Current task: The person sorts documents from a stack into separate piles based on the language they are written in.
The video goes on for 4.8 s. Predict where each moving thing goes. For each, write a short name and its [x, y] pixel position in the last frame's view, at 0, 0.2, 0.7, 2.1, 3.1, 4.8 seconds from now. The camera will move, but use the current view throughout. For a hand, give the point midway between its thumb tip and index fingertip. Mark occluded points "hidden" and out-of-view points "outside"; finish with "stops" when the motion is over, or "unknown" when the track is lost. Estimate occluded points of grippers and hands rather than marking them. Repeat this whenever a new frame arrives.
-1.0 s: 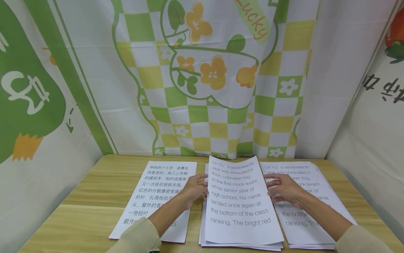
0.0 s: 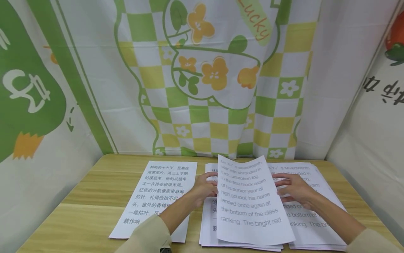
white sheet with English text: [248, 197] [251, 197] [255, 196] [269, 196] [282, 197] [302, 197]
left hand: [212, 181] [214, 182] [218, 181] [231, 180] [242, 181] [265, 186]
right hand: [268, 183] [270, 183] [275, 183] [288, 182] [301, 184] unknown

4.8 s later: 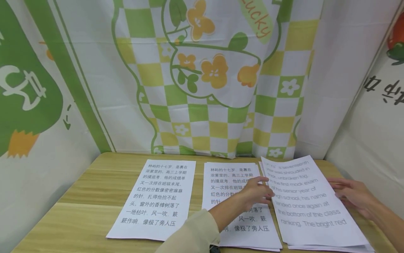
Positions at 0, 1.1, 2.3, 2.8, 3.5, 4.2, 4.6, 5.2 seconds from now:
left hand: [264, 185] [271, 188] [252, 184] [238, 182] [220, 184] [205, 183] [203, 182] [201, 182]

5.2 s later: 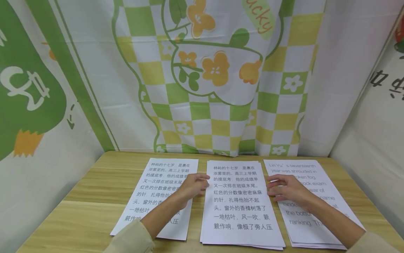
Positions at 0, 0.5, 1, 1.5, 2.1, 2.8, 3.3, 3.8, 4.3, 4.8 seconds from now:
white sheet with Chinese text: [238, 199] [238, 199] [239, 200] [238, 200] [238, 200] [239, 199] [239, 200] [239, 200] [235, 199] [228, 197]
left hand: [204, 181] [202, 178] [202, 179] [202, 179] [203, 178] [202, 178] [203, 180] [202, 181] [198, 180] [192, 180]
right hand: [260, 183] [262, 184] [263, 185] [263, 184] [264, 184] [263, 183] [262, 184] [262, 184] [258, 183] [252, 182]

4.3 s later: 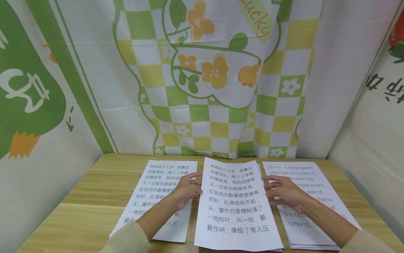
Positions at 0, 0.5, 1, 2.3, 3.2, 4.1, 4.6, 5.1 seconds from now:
white sheet with Chinese text: [234, 200] [227, 199] [221, 199] [195, 196] [177, 196] [164, 197] stops
left hand: [197, 182] [191, 181] [186, 181] [164, 179] [149, 178] [138, 178] stops
right hand: [257, 184] [251, 183] [244, 183] [221, 181] [203, 180] [191, 185] [188, 185] [188, 184]

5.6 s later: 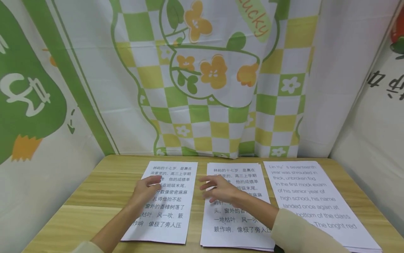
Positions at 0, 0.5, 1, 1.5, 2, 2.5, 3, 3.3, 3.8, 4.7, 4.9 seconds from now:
left hand: [157, 180] [175, 183] [188, 186] [196, 185] [201, 185] [200, 183] stops
right hand: [196, 186] [214, 188] [237, 189] [255, 183] [260, 182] stops

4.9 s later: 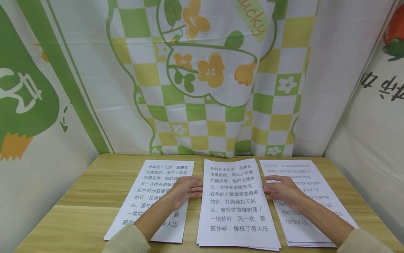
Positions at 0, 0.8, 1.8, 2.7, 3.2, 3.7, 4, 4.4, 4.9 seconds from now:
white sheet with Chinese text: [235, 199] [235, 199] [236, 198] [238, 196] [227, 194] [217, 194] [211, 194] [204, 195] [195, 197]
left hand: [196, 180] [197, 181] [200, 185] [201, 182] [191, 182] [182, 182] [176, 183] [169, 183] [161, 185]
right hand: [258, 181] [257, 182] [256, 183] [259, 182] [250, 182] [241, 181] [235, 181] [228, 182] [220, 185]

